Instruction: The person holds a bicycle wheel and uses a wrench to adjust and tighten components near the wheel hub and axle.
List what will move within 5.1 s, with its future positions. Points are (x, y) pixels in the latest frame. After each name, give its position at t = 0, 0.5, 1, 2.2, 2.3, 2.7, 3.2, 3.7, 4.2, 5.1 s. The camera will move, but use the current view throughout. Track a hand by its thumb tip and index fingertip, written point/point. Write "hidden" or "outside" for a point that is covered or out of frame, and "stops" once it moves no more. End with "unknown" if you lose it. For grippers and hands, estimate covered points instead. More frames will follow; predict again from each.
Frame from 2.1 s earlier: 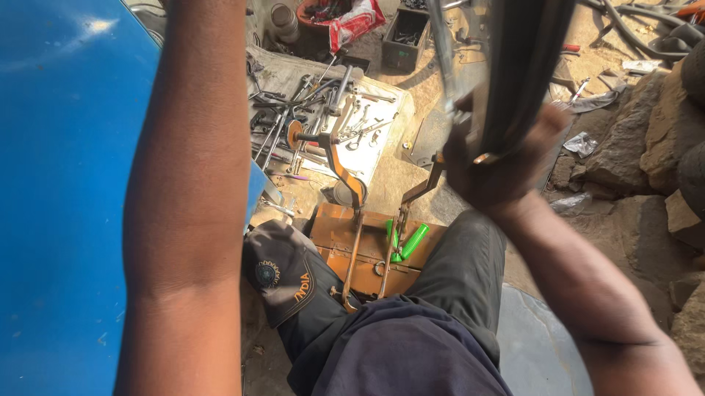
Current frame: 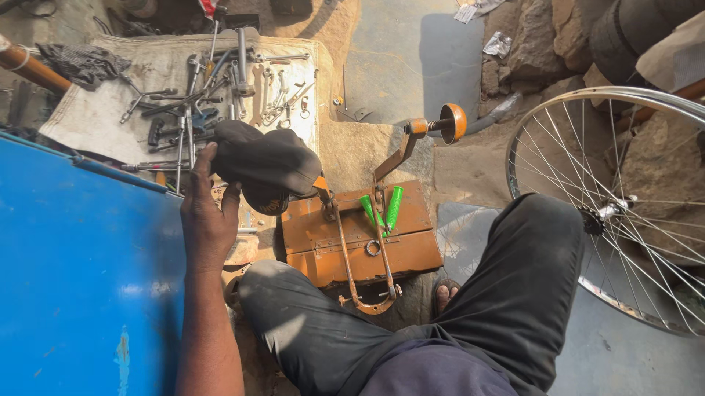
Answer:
spoked bicycle wheel: hidden (586, 166) (582, 121) (601, 123) (597, 125) (584, 96) (465, 26) (418, 19) (394, 13) (408, 1)
dark baseball cap: (264, 165) (227, 163) (225, 176) stops
left hand: (238, 185)/(209, 146) (254, 197)/(226, 169) unknown

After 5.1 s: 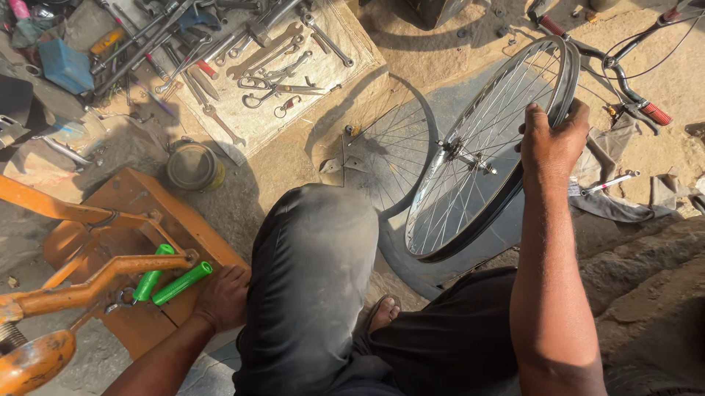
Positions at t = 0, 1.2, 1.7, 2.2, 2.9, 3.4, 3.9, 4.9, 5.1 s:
spoked bicycle wheel: (487, 152) (484, 134) (484, 145) (485, 164) (457, 230) (431, 251) (422, 212) stops
left hand: (255, 296)/(254, 284) (252, 278)/(245, 274) (265, 286)/(259, 278) (254, 248)/(246, 230) (451, 215)/(470, 182) (423, 207)/(448, 189) (401, 196)/(397, 194) (400, 200)/(399, 197) (398, 202)/(397, 197)
right hand: (535, 104)/(556, 102) (537, 92)/(550, 91) (536, 85)/(550, 81) (511, 136)/(534, 131) (414, 291)/(451, 266) (468, 273)/(460, 253) (466, 221)/(460, 234) (467, 229)/(470, 221) (465, 233)/(470, 220)

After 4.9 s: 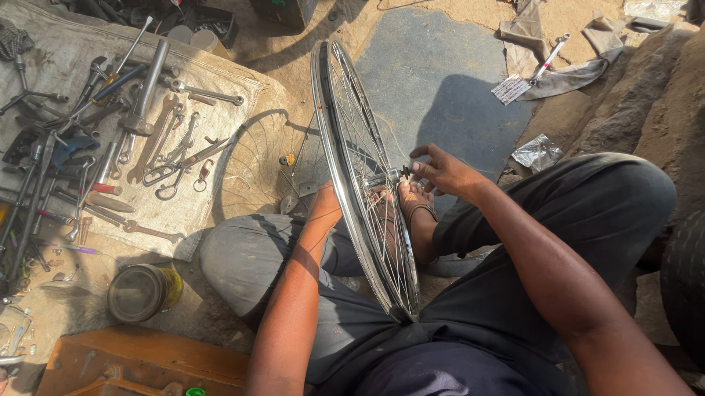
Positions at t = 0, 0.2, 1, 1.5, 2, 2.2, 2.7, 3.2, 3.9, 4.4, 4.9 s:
spoked bicycle wheel: (367, 181) (366, 181) (364, 179) (363, 177) (364, 178) (366, 180) (374, 181) (404, 168) (421, 162) (429, 157) (430, 155)
left hand: (345, 188)/(345, 186) (346, 191)/(344, 188) (341, 182)/(350, 184) (342, 187)/(344, 185) (342, 181)/(351, 186) (345, 190)/(346, 188) (345, 179)/(345, 187) (350, 174)/(351, 187) (356, 173)/(353, 178) (359, 172)/(359, 181) (361, 172)/(359, 179)
right hand: (416, 168)/(416, 160) (416, 173)/(415, 158) (410, 165)/(413, 171) (415, 155)/(416, 180) (412, 167)/(415, 169) (415, 174)/(415, 165) (419, 177)/(416, 167) (427, 177)/(424, 167) (422, 171)/(418, 164) (423, 168)/(425, 165) (425, 166)/(429, 163)

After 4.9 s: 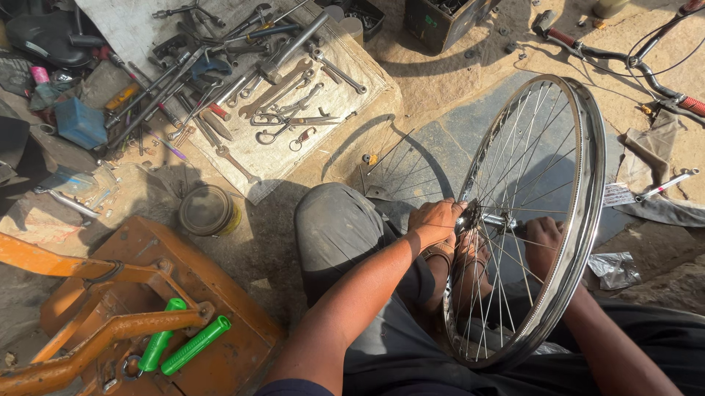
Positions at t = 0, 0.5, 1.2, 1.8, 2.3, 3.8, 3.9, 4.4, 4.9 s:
spoked bicycle wheel: (520, 220) (521, 221) (525, 223) (525, 216) (517, 187) (497, 102) stops
long ring spanner with pink label: hidden hidden hidden hidden hidden hidden (593, 165) (578, 161) (576, 178)
left hand: (465, 204)/(454, 208) (466, 204)/(455, 209) (469, 203)/(457, 213) (471, 202)/(461, 210) (466, 162)/(454, 169) (289, 77)/(282, 70) (353, 91)/(350, 85) (520, 172)/(547, 166) (374, 92)/(365, 82)
right hand: (527, 230)/(530, 229) (528, 232)/(531, 230) (536, 233)/(536, 234) (537, 180)/(547, 144) (528, 165)/(538, 117) (446, 206)/(432, 205) (449, 193)/(440, 188) (536, 154)/(539, 114) (561, 173)/(561, 141)

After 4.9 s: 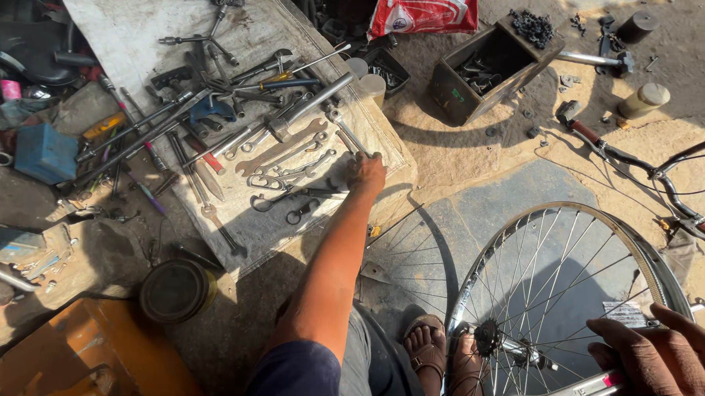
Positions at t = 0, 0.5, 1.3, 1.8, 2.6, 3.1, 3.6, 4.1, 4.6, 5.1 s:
spoked bicycle wheel: (556, 324) (556, 324) outside outside outside outside (520, 381) (499, 374) (500, 366) (498, 365)
short silver ratchet wrench: (351, 137) (365, 151) (437, 374) (439, 377) (449, 393) outside outside outside outside outside
long ring spanner with pink label: (617, 379) (635, 381) (640, 386) outside outside (645, 394) outside outside outside (518, 356)
left hand: (386, 171)/(377, 156) (374, 153)/(374, 158) (442, 351)/(450, 352) (448, 352)/(453, 356) (458, 361)/(461, 368) (459, 369)/(484, 390) (456, 360)/outside (457, 370)/outside (457, 365)/(470, 395) (459, 370)/(474, 391)
right hand: (598, 362)/(602, 323) (619, 369)/(618, 336) (627, 382)/(631, 364) outside/(631, 384) outside/(628, 381) (633, 394)/(643, 380) outside outside outside (514, 362)/(510, 350)

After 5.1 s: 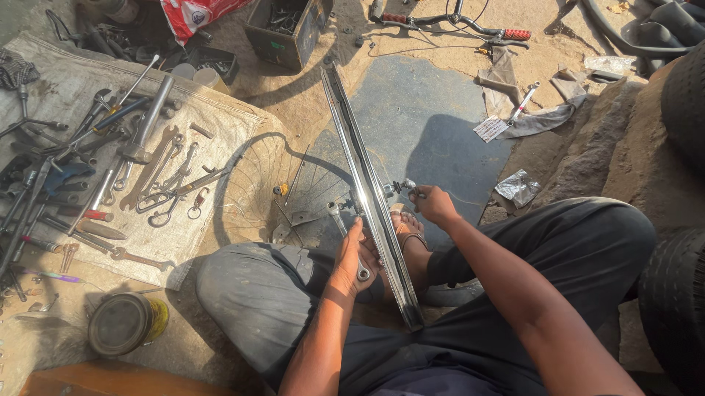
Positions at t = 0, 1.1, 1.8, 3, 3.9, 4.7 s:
long ring spanner with pink label: (416, 191) (435, 213) (430, 208) (417, 200) (404, 134) (433, 224)
right hand: (415, 196)/(412, 193) (423, 210)/(422, 192) (423, 208)/(424, 198) (432, 172)/(408, 201) (442, 134)/(406, 157) (424, 173)/(409, 175)

